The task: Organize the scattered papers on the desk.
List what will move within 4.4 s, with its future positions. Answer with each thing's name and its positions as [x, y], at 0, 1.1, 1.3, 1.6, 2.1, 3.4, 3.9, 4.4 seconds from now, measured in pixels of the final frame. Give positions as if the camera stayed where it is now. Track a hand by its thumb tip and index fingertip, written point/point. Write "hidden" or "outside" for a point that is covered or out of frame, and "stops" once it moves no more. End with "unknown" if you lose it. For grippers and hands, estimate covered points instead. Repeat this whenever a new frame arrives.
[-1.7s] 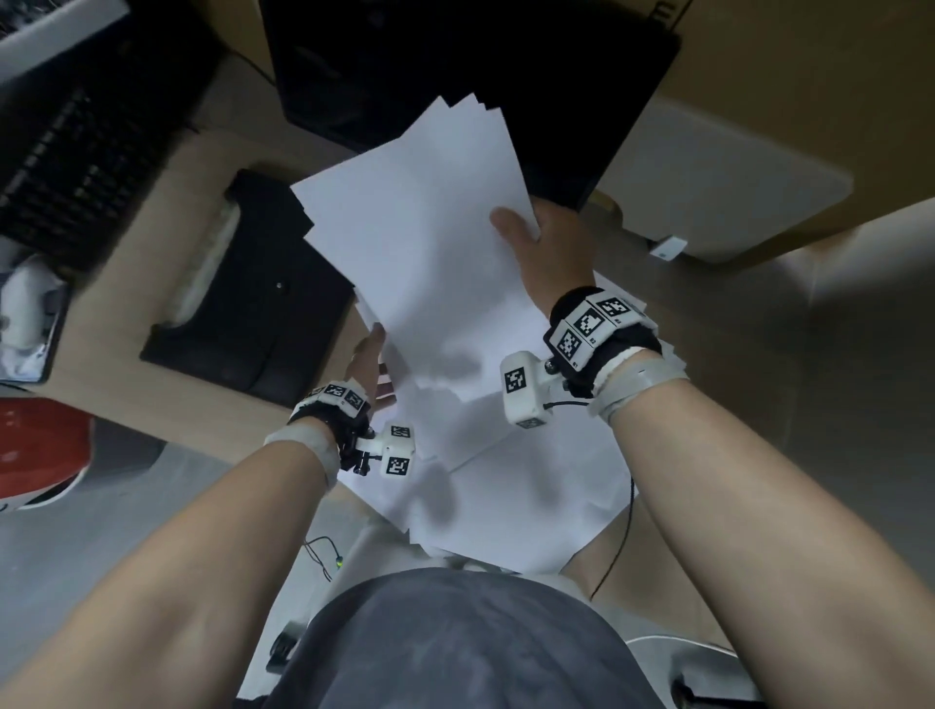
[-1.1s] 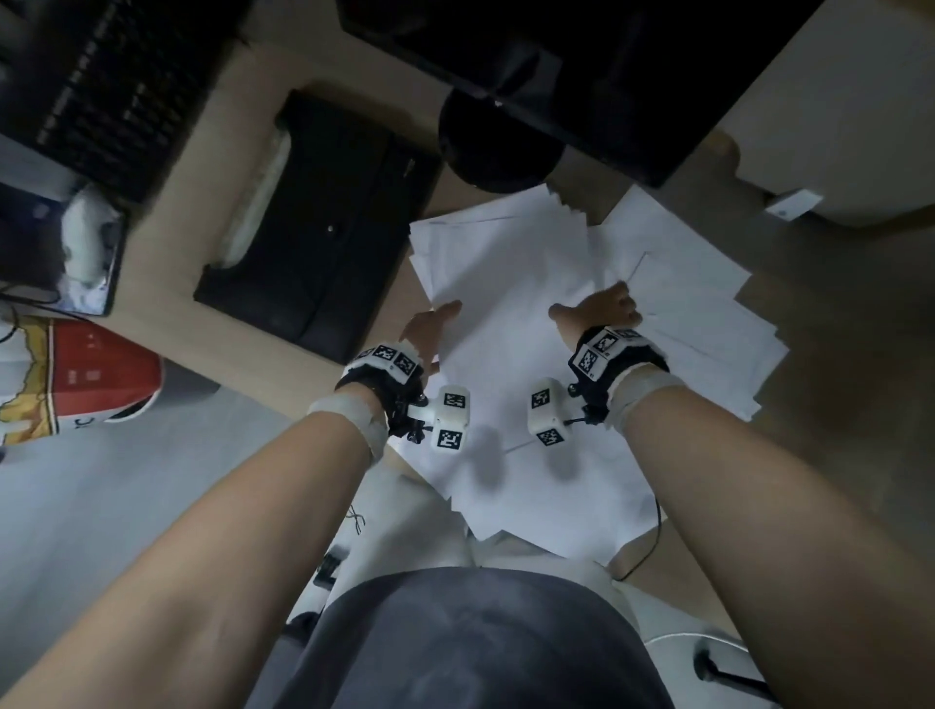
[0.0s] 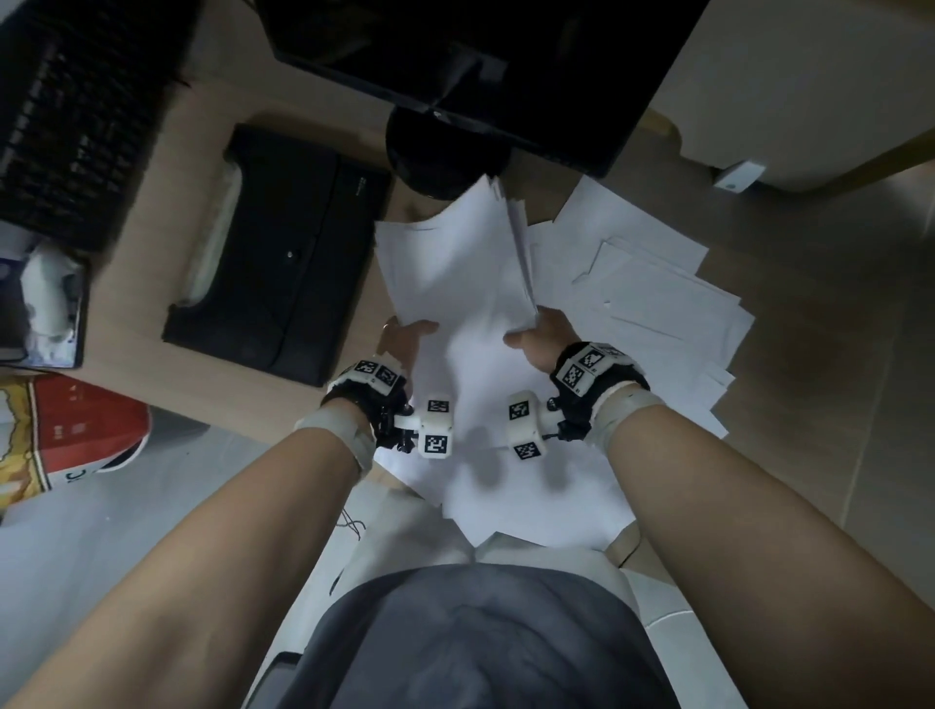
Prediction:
stack of white papers: [467, 314] [601, 303] [602, 338] [613, 329] [617, 341] [610, 226] [580, 318] [582, 261]
left hand: [435, 326]/[415, 324] [515, 330]/[511, 323] [528, 339]/[509, 316] [578, 260]/[487, 250] [564, 252]/[513, 254] [562, 190]/[513, 169] [502, 309]/[497, 272] [511, 276]/[500, 265]
right hand: [506, 338]/[514, 333] [640, 372]/[655, 357] [645, 379]/[668, 335] [648, 359]/[668, 330] [657, 358]/[682, 332] [663, 271]/[665, 290] [640, 334]/[649, 322] [620, 295]/[654, 298]

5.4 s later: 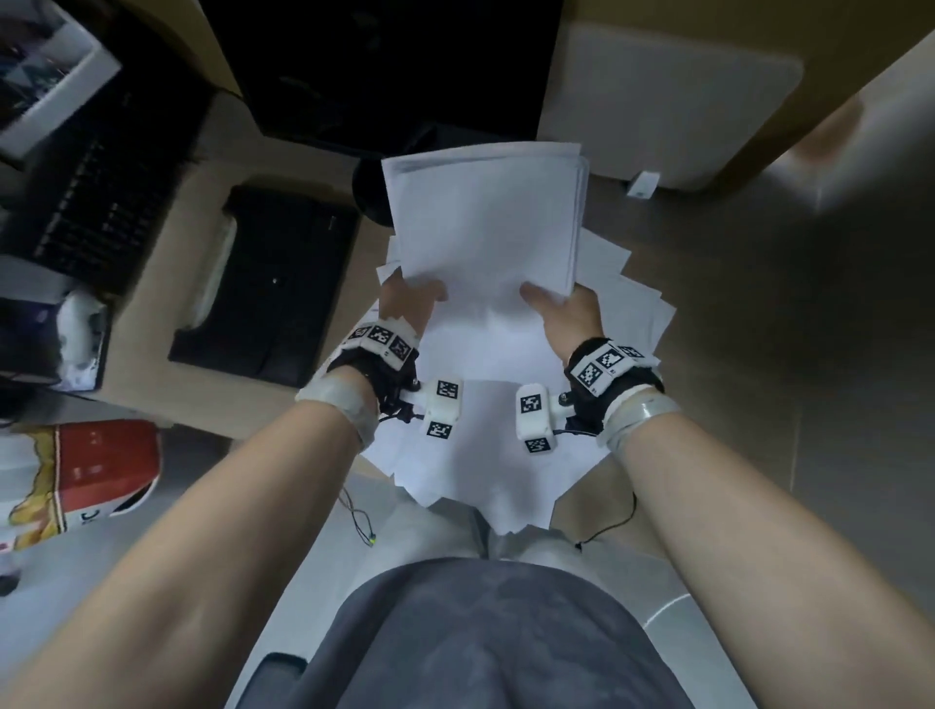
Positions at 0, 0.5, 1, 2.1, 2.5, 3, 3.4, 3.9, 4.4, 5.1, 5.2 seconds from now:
stack of white papers: [486, 256] [474, 366] [463, 349] [538, 391] [575, 401] [601, 375] [602, 349] [531, 306] [505, 329] [512, 352] [514, 351]
left hand: [442, 298]/[433, 285] [442, 379]/[434, 383] [433, 352]/[406, 358] [497, 375]/[473, 367] [533, 386]/[506, 365] [505, 388]/[497, 385] [493, 395]/[494, 393] [493, 440]/[498, 442] [406, 340]/[426, 363] [480, 323]/[458, 338] [490, 326]/[459, 338]
right hand: [525, 285]/[539, 302] [511, 375]/[529, 360] [487, 353]/[537, 324] [565, 391]/[595, 381] [602, 397]/[621, 401] [654, 387]/[652, 388] [647, 364]/[668, 386] [564, 323]/[598, 348] [546, 347]/[551, 347] [537, 346]/[576, 373] [538, 347]/[569, 365]

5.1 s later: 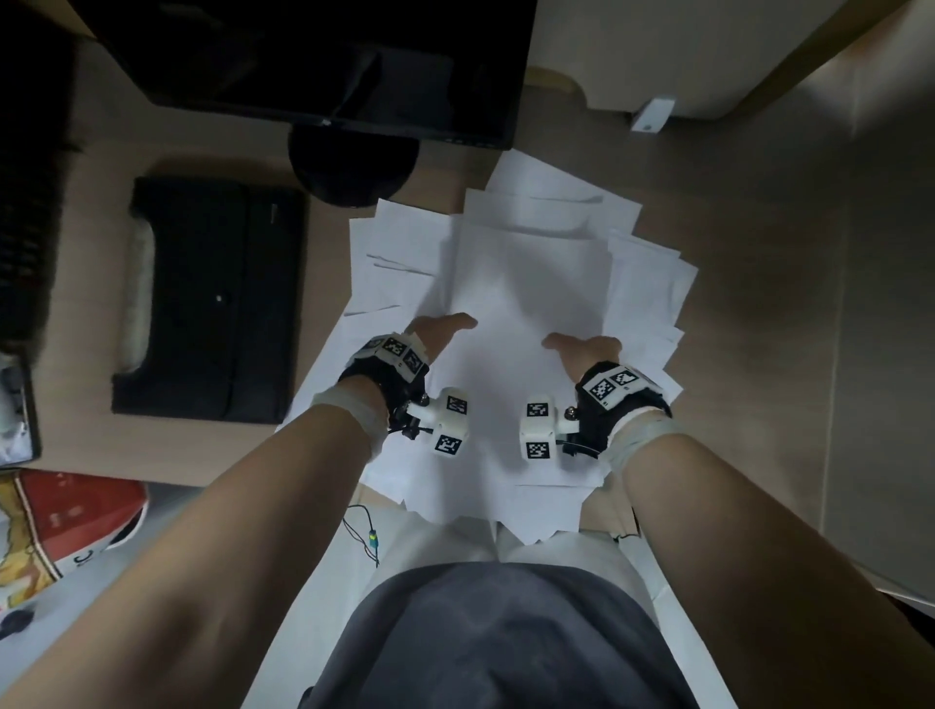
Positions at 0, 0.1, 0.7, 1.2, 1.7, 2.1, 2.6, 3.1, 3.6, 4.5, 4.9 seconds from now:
stack of white papers: [519, 348] [520, 345] [452, 338] [421, 378] [557, 383] [568, 392] [587, 365] [520, 363] [476, 363] [524, 345] [606, 344]
white paper sheet: hidden hidden hidden hidden [456, 376] [467, 372] [461, 321] [416, 345] hidden hidden hidden
left hand: [478, 322]/[453, 340] [490, 325]/[452, 335] [405, 357]/[398, 359] [374, 384]/[364, 388] [467, 343]/[471, 309] [474, 358]/[448, 317] [434, 322]/[423, 320] [389, 358]/[389, 348] [430, 338]/[400, 350] [489, 334]/[465, 340] [511, 277]/[515, 322]
right hand: [546, 337]/[591, 358] [549, 339]/[583, 351] [481, 347]/[505, 335] [465, 372]/[467, 374] [622, 393]/[635, 384] [631, 403]/[636, 406] [648, 368]/[652, 393] [563, 369]/[560, 360] [511, 351]/[569, 341] [558, 339]/[572, 334] [652, 321]/[684, 318]

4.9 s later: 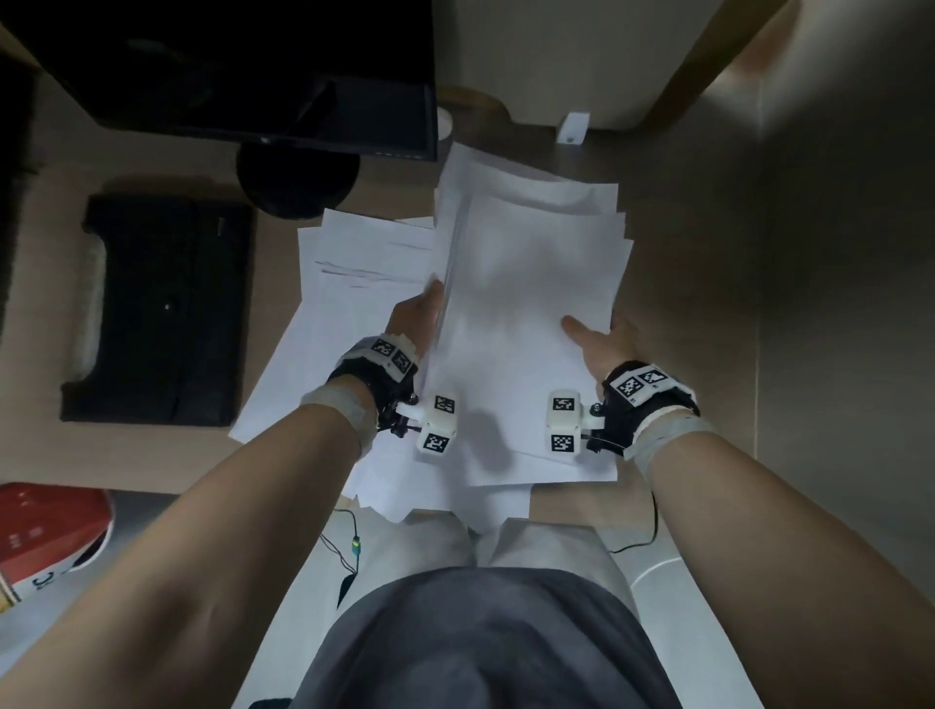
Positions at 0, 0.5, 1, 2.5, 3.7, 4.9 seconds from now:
stack of white papers: [529, 336] [524, 343] [499, 353] [505, 314] [553, 278] [618, 295]
white paper sheet: hidden hidden hidden hidden [477, 203] [512, 218]
left hand: [434, 275]/[440, 317] [358, 260]/[377, 283] [340, 198]/[370, 236] [462, 315]/[448, 325] [501, 258]/[469, 246] [550, 273]/[497, 284]
right hand: [571, 314]/[606, 311] [558, 317]/[607, 317] [555, 345]/[569, 340] [536, 318]/[547, 311] [604, 299]/[605, 300] [649, 298]/[665, 324]

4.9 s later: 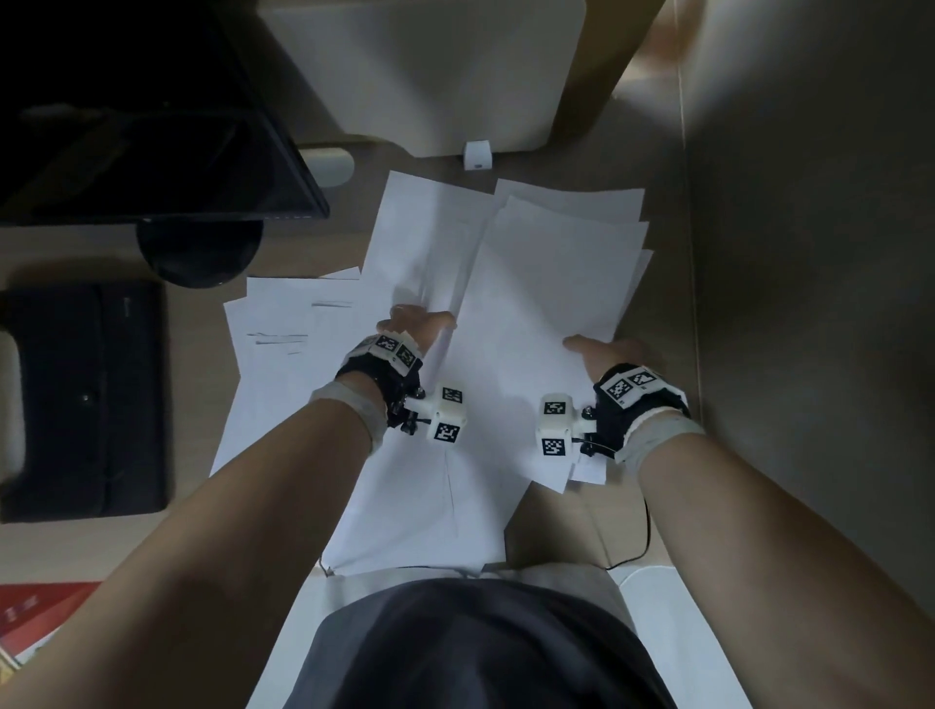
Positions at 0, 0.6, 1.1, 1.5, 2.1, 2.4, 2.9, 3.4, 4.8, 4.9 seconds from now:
stack of white papers: [538, 333] [553, 309] [485, 339] [405, 448] [420, 452] [429, 446] [435, 447] [441, 428] [441, 342] [439, 339]
white paper sheet: [421, 263] [437, 279] [298, 267] [239, 309] hidden hidden hidden hidden hidden hidden
left hand: [463, 320]/[421, 328] [406, 316]/[401, 318] [284, 313]/[285, 308] [200, 340]/[210, 328] [345, 447]/[333, 421] [368, 437]/[323, 414] [398, 432]/[376, 426] [385, 424]/[366, 394] [368, 374]/[335, 325] [367, 373]/[335, 325]
right hand: [566, 337]/[592, 357] [613, 330]/[606, 328] [538, 348]/[533, 347] [452, 439]/[473, 424] [470, 457]/[497, 459] [454, 441]/[502, 442] [440, 436]/[494, 444] [463, 424]/[516, 422] [508, 367]/[560, 317] [512, 359]/[560, 314]

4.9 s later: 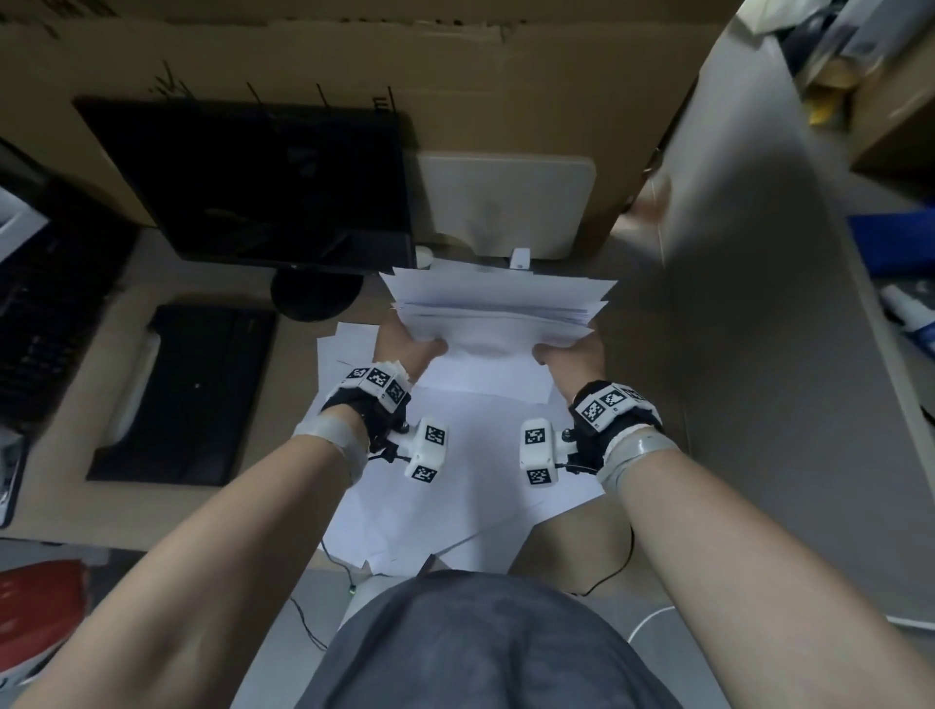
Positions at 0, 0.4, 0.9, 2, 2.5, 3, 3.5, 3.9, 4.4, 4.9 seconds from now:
stack of white papers: [494, 333] [468, 293] [459, 296] [463, 298] [464, 294] [454, 238] [442, 323] [426, 320] [439, 442] [451, 390]
left hand: [444, 347]/[425, 318] [417, 303]/[400, 292] [432, 318]/[390, 310] [423, 229]/[379, 255] [437, 303]/[400, 301] [393, 257]/[383, 241] [397, 342]/[388, 335] [390, 335]/[375, 340] [406, 440]/[389, 441] [416, 398]/[406, 388]
right hand: [542, 350]/[575, 330] [515, 317]/[519, 318] [486, 324]/[511, 307] [490, 312]/[526, 296] [493, 313]/[501, 313] [491, 278]/[499, 276] [458, 342]/[498, 332] [446, 336]/[462, 346] [470, 436]/[489, 444] [487, 405]/[496, 404]

